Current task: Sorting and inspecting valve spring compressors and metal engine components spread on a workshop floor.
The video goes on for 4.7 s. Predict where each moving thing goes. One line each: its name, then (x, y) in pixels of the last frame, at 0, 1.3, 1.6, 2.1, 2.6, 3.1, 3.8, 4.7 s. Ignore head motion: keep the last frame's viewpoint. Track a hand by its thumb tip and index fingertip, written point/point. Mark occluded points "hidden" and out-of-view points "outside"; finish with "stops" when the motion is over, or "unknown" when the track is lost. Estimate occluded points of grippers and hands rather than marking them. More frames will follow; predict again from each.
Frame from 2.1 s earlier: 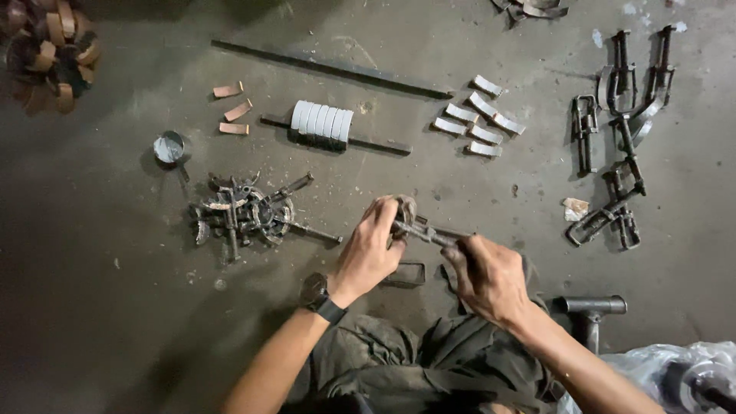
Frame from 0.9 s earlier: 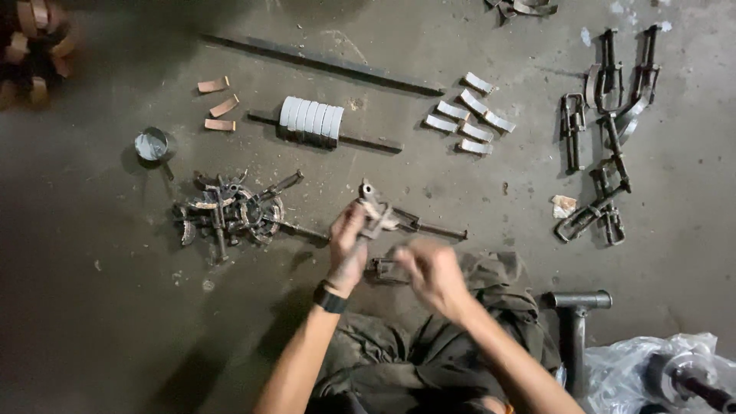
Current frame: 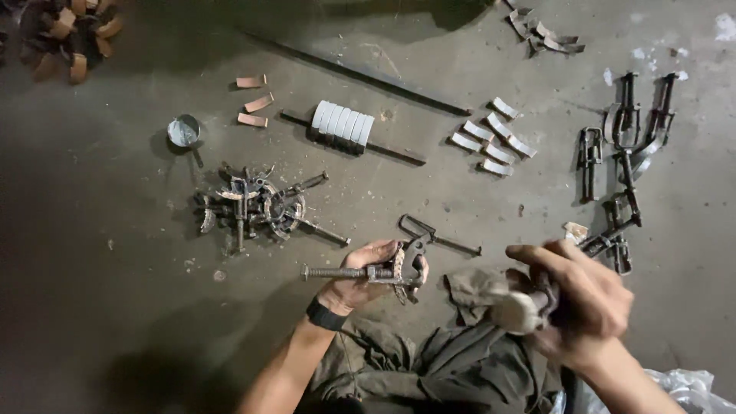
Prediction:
screw clamp with brake shoe fitted: (377, 271) (419, 246) (414, 250) (363, 237) (372, 238) (381, 248) (352, 262) (416, 291)
steel screw clamp with wide loop: (535, 301) (475, 273) (469, 266) (457, 267) (518, 296) (462, 282) (422, 286) (422, 286)
steel screw clamp with narrow loop: (438, 238) (438, 238) (438, 238) (438, 238) (438, 238) (438, 238) (439, 235) (443, 332)
left hand: (391, 242)/(411, 258) (402, 256)/(410, 202) (405, 254)/(412, 227) (368, 253)/(401, 250) (379, 252)/(410, 257) (389, 260)/(413, 263) (378, 265)/(373, 251) (398, 307)/(401, 284)
right hand: (491, 282)/(499, 238) (439, 290)/(436, 289) (450, 280)/(447, 283) (457, 276)/(465, 238) (485, 279)/(498, 249) (467, 294)/(473, 260) (441, 244)/(453, 219) (440, 362)/(406, 337)

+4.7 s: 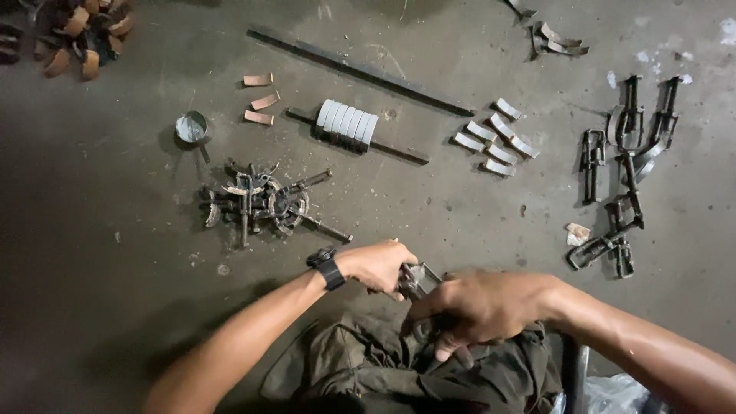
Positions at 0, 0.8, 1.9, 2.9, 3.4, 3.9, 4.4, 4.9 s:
screw clamp with brake shoe fitted: (416, 283) (425, 229) (265, 187) (285, 179) stops
steel screw clamp with narrow loop: (443, 322) (449, 262) (425, 260) stops
steel screw clamp with hex bolt: (631, 193) (631, 193) (631, 193) outside (475, 202) (375, 187) (355, 221) (355, 206)
curved brake shoe with gray face: (369, 130) (369, 130) (369, 130) (369, 130) (369, 130) (369, 130) (367, 122) (444, 213)
left hand: (398, 300)/(401, 277) (435, 230)/(429, 219) (266, 196)/(242, 172) (436, 267)/(433, 244) (442, 241)/(458, 240) (365, 231)/(368, 225) (352, 254)/(340, 247) (342, 243)/(346, 240)
right hand: (440, 351)/(406, 327) (438, 271)/(431, 257) (456, 251)/(457, 226) outside (474, 183)/(466, 165) (397, 152)/(397, 145) (365, 144)/(372, 145) (453, 243)/(449, 238)

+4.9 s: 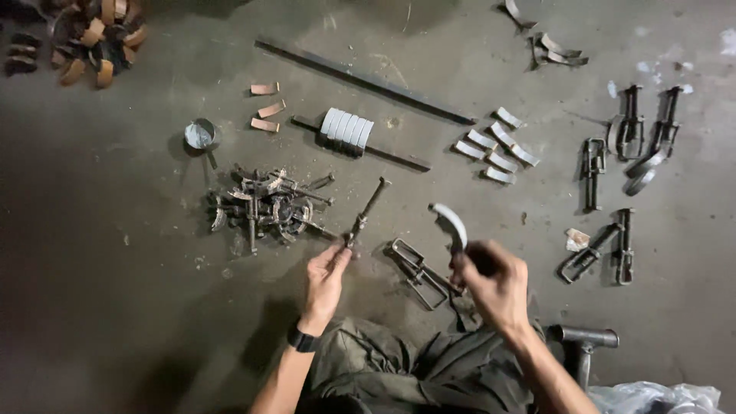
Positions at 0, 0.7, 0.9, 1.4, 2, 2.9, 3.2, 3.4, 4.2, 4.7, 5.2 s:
steel screw clamp with hex bolt: (363, 216) (439, 202) (443, 208) (429, 223) (432, 208) (448, 244) (481, 274) (488, 279) (484, 208) (440, 201) (444, 199)
curved brake shoe with gray face: (452, 225) (410, 228) (411, 230) (414, 233) (407, 221) (417, 241) (430, 253) (434, 255) (449, 228) (417, 218) (423, 216)
small curved gray lining pad: (499, 175) (499, 175) (499, 175) (499, 175) (505, 169) (447, 262) (436, 253) (437, 252) (453, 231) (420, 228) hidden
curved steel strip: (641, 182) (641, 182) (641, 182) (641, 182) (641, 182) (641, 182) (641, 182) (641, 182) (641, 182) (647, 175) (604, 213)
left hand: (349, 252)/(353, 249) (404, 243)/(403, 203) (406, 235)/(409, 218) (395, 223)/(406, 214) (389, 222)/(405, 207) (403, 248)/(425, 223) (421, 265)/(442, 237) (431, 266)/(444, 241) (428, 213)/(447, 206) (397, 213)/(411, 208) (404, 216)/(415, 216)
right hand: (460, 255)/(457, 250) (437, 260)/(435, 238) (468, 198)/(462, 167) (429, 221)/(434, 203) (502, 181)/(512, 143) (461, 283)/(471, 283) (451, 286)/(467, 266) (454, 286)/(464, 270) (470, 212)/(480, 178) (657, 179)/(667, 182) (617, 226)/(606, 229)

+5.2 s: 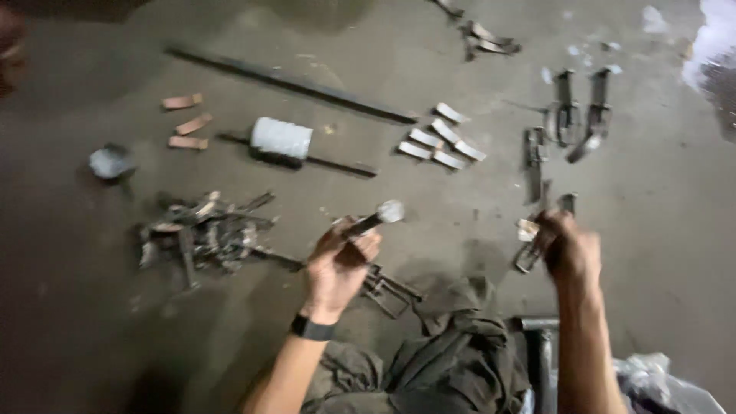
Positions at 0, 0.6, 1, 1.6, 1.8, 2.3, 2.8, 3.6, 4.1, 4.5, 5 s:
steel screw clamp with hex bolt: (366, 224) (358, 231) (383, 260) (376, 274) (376, 273) (383, 271) (388, 275) (383, 269) (391, 288) (401, 304) (397, 282)
curved brake shoe with gray face: (354, 237) (343, 261) (349, 265) (359, 271) (360, 273) (364, 274) (365, 273) (340, 260) (350, 271) (380, 280) (374, 259)
curved steel strip: (544, 205) (362, 264) (346, 255) (354, 255) (359, 260) (363, 258) (365, 258) (344, 253) (357, 267) (385, 276) (379, 255)
left hand: (336, 238)/(349, 235) (315, 250)/(335, 234) (330, 258)/(354, 247) (339, 263)/(358, 249) (338, 262)/(355, 251) (343, 264)/(364, 251) (346, 262)/(366, 247) (341, 264)/(348, 244) (363, 287)/(367, 271) (387, 313)/(384, 271) (364, 279)/(371, 240)
right hand: (556, 217)/(547, 220) (375, 296)/(383, 278) (363, 289)/(373, 271) (340, 295)/(363, 259) (339, 293)/(349, 261) (361, 282)/(373, 247) (371, 292)/(382, 264) (421, 280)/(420, 255) (414, 306)/(434, 298) (431, 297)/(433, 331) (416, 290)/(420, 297)

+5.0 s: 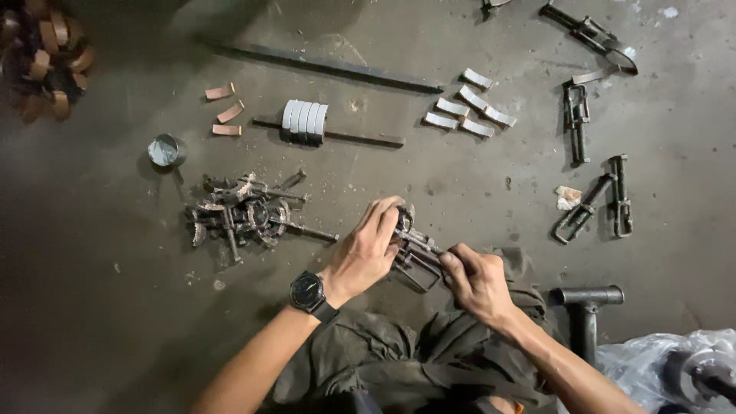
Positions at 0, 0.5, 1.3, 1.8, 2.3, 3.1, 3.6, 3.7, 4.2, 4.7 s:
steel screw clamp with wide loop: (415, 270) (415, 270) (406, 263) (458, 278) (587, 319) (472, 280) (430, 281) (442, 280) (449, 280) (445, 290)
steel screw clamp with hex bolt: (425, 246) (418, 235) (323, 262) (333, 281) (356, 283) (371, 283) (404, 265) (408, 264) (411, 268) (359, 264)
curved brake shoe with gray face: (403, 222) (395, 205) (354, 237) (375, 261) (399, 264) (409, 262) (398, 227) (391, 229) (393, 236) (387, 238)
small curved gray lining pad: hidden (397, 217) (345, 245) (363, 262) (388, 267) (399, 266) (395, 239) (388, 240) (392, 246) (377, 241)
curved steel strip: (407, 220) (400, 220) (342, 248) (360, 266) (384, 271) (396, 269) (396, 243) (392, 243) (395, 249) (374, 245)
left hand: (394, 243)/(400, 203) (396, 228)/(380, 195) (325, 229)/(353, 227) (345, 242)/(370, 250) (377, 245)/(407, 246) (385, 244)/(408, 237) (384, 241)/(380, 208) (370, 247)/(362, 203) (378, 264)/(365, 214) (362, 237)/(381, 235)
right hand: (445, 254)/(450, 263) (440, 253)/(435, 285) (423, 287)/(422, 270) (474, 298)/(463, 257) (492, 287)/(499, 252) (485, 288)/(481, 254) (413, 298)/(403, 296) (417, 298)/(406, 295) (423, 301)/(410, 297) (443, 295)/(425, 273)

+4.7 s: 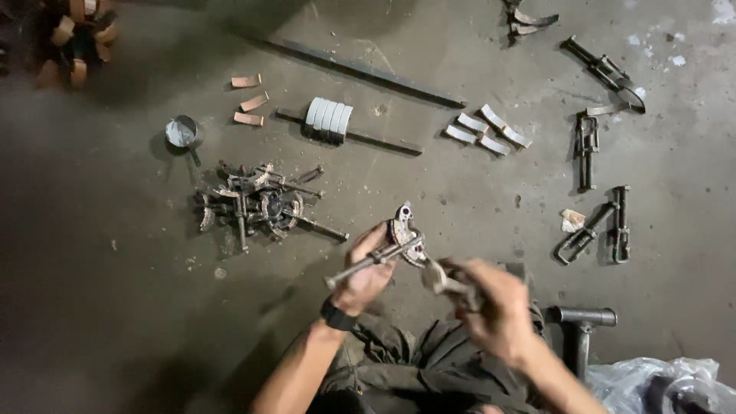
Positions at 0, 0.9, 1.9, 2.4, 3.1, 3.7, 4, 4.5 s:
steel screw clamp with wide loop: (462, 290) (481, 269) (448, 253) (483, 256) (622, 344) (475, 286) (480, 292) (482, 228)
steel screw clamp with hex bolt: (376, 258) (375, 273) (413, 252) (341, 238) (376, 238) (378, 242) (383, 240) (331, 250)
curved brake shoe with gray face: (406, 235) (411, 248) (393, 228) (369, 265) (402, 271) (405, 275) (410, 276) (336, 244)
small curved gray lining pad: (396, 237) (402, 250) (382, 250) (371, 250) (405, 256) (408, 259) (412, 261) hidden
curved steel strip: (392, 240) (398, 254) (397, 224) (371, 244) (405, 250) (410, 253) (414, 255) (332, 238)
left hand: (381, 231)/(399, 231) (387, 237)/(405, 229) (387, 246)/(392, 223) (346, 254)/(387, 263) (385, 264)/(418, 275) (388, 268)/(423, 273) (393, 273)/(425, 278) (353, 252)/(344, 245)
right hand: (460, 295)/(444, 271) (496, 276)/(495, 246) (440, 266)/(438, 266) (475, 256)/(478, 235) (547, 309)/(566, 282) (491, 309)/(496, 267) (502, 309)/(508, 276) (463, 278)/(464, 263)

